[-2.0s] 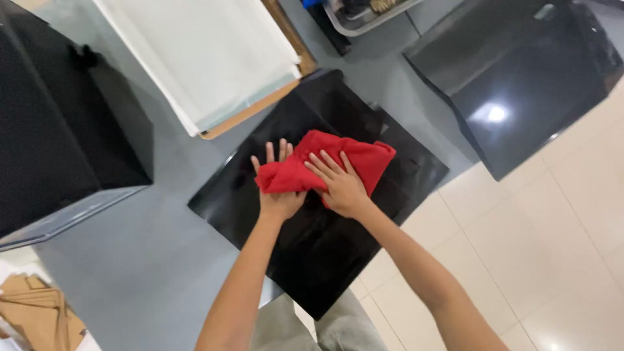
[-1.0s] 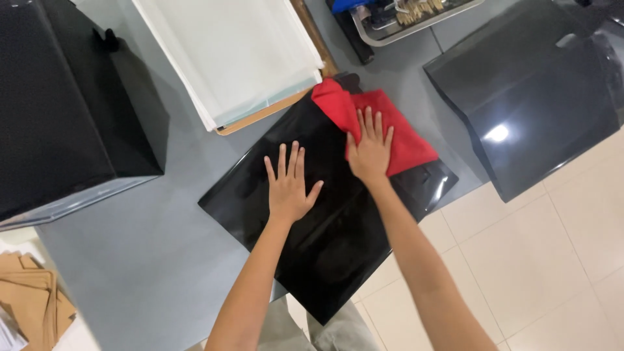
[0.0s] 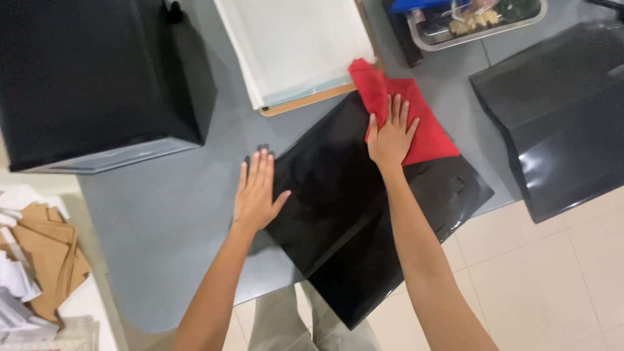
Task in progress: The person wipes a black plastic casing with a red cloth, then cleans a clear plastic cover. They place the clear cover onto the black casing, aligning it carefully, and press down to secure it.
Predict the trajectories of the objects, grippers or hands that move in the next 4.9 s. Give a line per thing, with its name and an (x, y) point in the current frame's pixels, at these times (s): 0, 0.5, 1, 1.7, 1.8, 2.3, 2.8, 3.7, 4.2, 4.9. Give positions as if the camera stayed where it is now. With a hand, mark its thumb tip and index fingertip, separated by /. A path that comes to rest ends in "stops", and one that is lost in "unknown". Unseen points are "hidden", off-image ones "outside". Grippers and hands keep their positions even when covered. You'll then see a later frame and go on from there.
red cloth: (402, 117) (357, 140) (330, 157) (414, 182) (411, 181) (313, 191) (266, 200) (384, 202) (358, 173) (381, 124)
glossy black plastic casing sheet: (366, 200) (367, 201) (380, 201) (375, 196) (372, 195) (364, 197) (345, 203) (339, 192) (346, 185) (343, 179)
left hand: (289, 191)/(268, 155) (289, 189)/(280, 156) (297, 195)/(290, 158) (271, 206)/(268, 180) (264, 207)/(263, 184) (261, 205)/(254, 185) (237, 178)/(238, 177) (262, 186)/(242, 167) (265, 198)/(250, 173) (259, 201)/(245, 178)
right hand: (370, 116)/(388, 95) (330, 148)/(345, 122) (302, 159)/(322, 137) (388, 177)/(412, 161) (383, 176)/(408, 160) (295, 203)/(301, 174) (246, 205)/(262, 180) (388, 218)/(386, 210) (332, 184)/(345, 159) (351, 128)/(365, 105)

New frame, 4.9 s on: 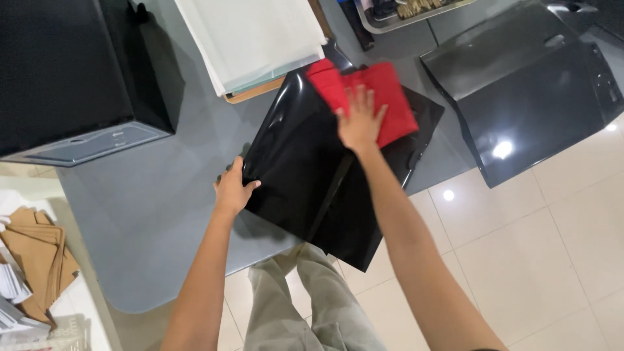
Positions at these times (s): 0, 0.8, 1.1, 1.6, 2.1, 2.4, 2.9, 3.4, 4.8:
red cloth: (367, 99) (297, 142) (331, 149) (417, 177) (481, 157) (471, 98) (389, 166) stops
glossy black plastic casing sheet: (336, 158) (362, 173) (371, 191) (402, 148) (395, 138) (343, 116) (257, 103) (258, 147) (253, 133)
left hand: (258, 185)/(244, 164) (314, 208)/(312, 175) (354, 205)/(344, 165) (292, 147)/(292, 140) (287, 144)/(307, 155) (241, 140)/(240, 119) (227, 159)/(224, 152) (224, 186)/(215, 171) (235, 175)/(227, 153)
right hand: (340, 109)/(351, 86) (310, 157)/(321, 119) (357, 155)/(349, 120) (475, 147)/(481, 114) (522, 158)/(537, 131) (491, 118)/(501, 102) (386, 87)/(413, 43) (281, 76)/(272, 40) (390, 63)/(366, 47)

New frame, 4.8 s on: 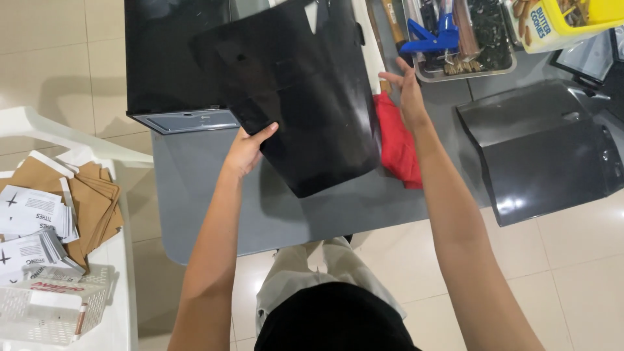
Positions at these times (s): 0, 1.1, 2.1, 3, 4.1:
red cloth: (398, 142) (449, 129) (373, 89) (369, 74) (365, 64)
glossy black plastic casing sheet: (297, 98) (360, 178) (333, 162) stops
left hand: (275, 126)/(272, 110) (322, 155)/(293, 133) (341, 152)/(334, 122) (340, 151)/(332, 121) (342, 150)/(326, 121)
right hand: (417, 69)/(399, 57) (436, 167)/(444, 145) (347, 133)/(344, 123) (348, 125)/(344, 115) (342, 120)/(337, 107)

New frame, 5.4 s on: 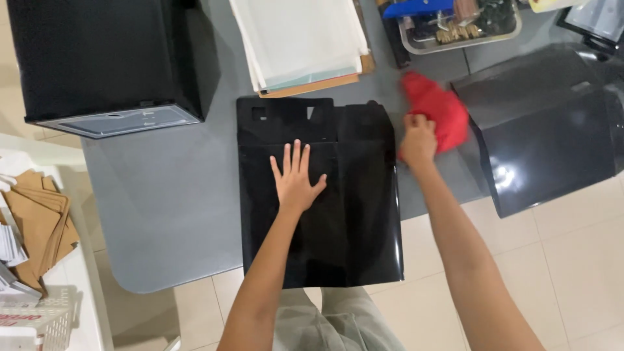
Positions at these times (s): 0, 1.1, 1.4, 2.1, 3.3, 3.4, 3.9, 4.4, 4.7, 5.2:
red cloth: (435, 114) (465, 224) stops
glossy black plastic casing sheet: (320, 192) (311, 168) (364, 93) (368, 163) (332, 124) (344, 123) (334, 126) (365, 121) (388, 119) (328, 149)
left hand: (325, 177)/(305, 145) (223, 167)/(229, 177) (221, 125)/(217, 115) (319, 87)/(262, 50) (317, 38)/(328, 13) (306, 35)/(308, 5) (254, 132)/(300, 108) (263, 145)/(277, 131) (292, 157)/(275, 136) (214, 69)/(181, 68)
right hand: (405, 132)/(404, 118) (402, 133)/(406, 122) (497, 92)/(510, 75) (472, 160)/(464, 125) (393, 156)/(409, 136) (393, 146)/(411, 138) (375, 131)/(385, 120) (385, 153)/(411, 119) (413, 144)/(437, 120) (443, 112)/(468, 90)

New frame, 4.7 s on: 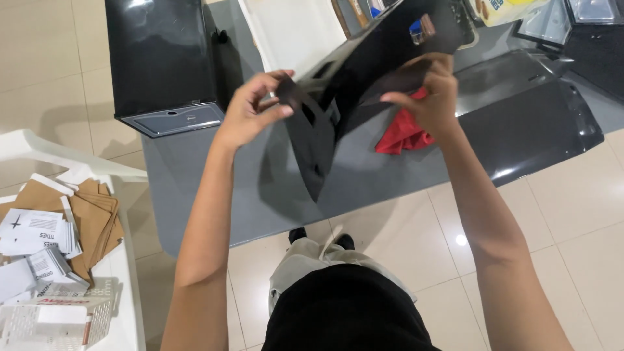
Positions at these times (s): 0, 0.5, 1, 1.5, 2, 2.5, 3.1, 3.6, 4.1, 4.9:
red cloth: (408, 129) (408, 129) (408, 129) (408, 129) (400, 48) (303, 63) (361, 55) (347, 97) (373, 110) (406, 95)
glossy black plastic casing sheet: (361, 78) (317, 109) (327, 148) (326, 147) (327, 146) (330, 152) (324, 152) (329, 147) (330, 143) (324, 139)
left hand: (286, 111)/(273, 94) (227, 46)/(204, 45) (311, 132)/(303, 108) (311, 149)/(314, 130) (317, 154)/(312, 129) (313, 160)/(310, 134) (315, 158)/(309, 136) (310, 158)/(309, 134) (323, 153)/(310, 132) (335, 175)/(322, 141)
right hand: (386, 102)/(404, 83) (408, 75)/(425, 56) (386, 108)/(400, 99) (412, 115)/(409, 96) (428, 102)/(431, 98) (368, 137)/(377, 103) (372, 116)/(393, 98) (324, 158)/(326, 133) (338, 164)/(350, 140) (368, 144)/(381, 124)

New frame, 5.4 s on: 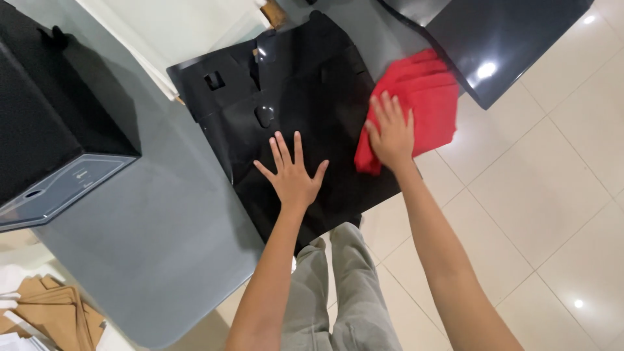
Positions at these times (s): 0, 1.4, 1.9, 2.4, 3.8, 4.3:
red cloth: (410, 109) (334, 131) (333, 71) (272, 84) (314, 106) (308, 122)
glossy black plastic casing sheet: (297, 132) (326, 125) (335, 123) (335, 107) (301, 101) (299, 134)
left hand: (326, 163)/(295, 133) (295, 186)/(253, 155) (300, 182)/(265, 168) (304, 181)/(274, 166) (270, 180)/(264, 169) (229, 138)/(205, 128)
right hand: (365, 126)/(373, 100) (309, 171)/(295, 146) (291, 103)/(288, 74) (262, 140)/(241, 123) (278, 147)/(273, 116) (261, 156)/(262, 124)

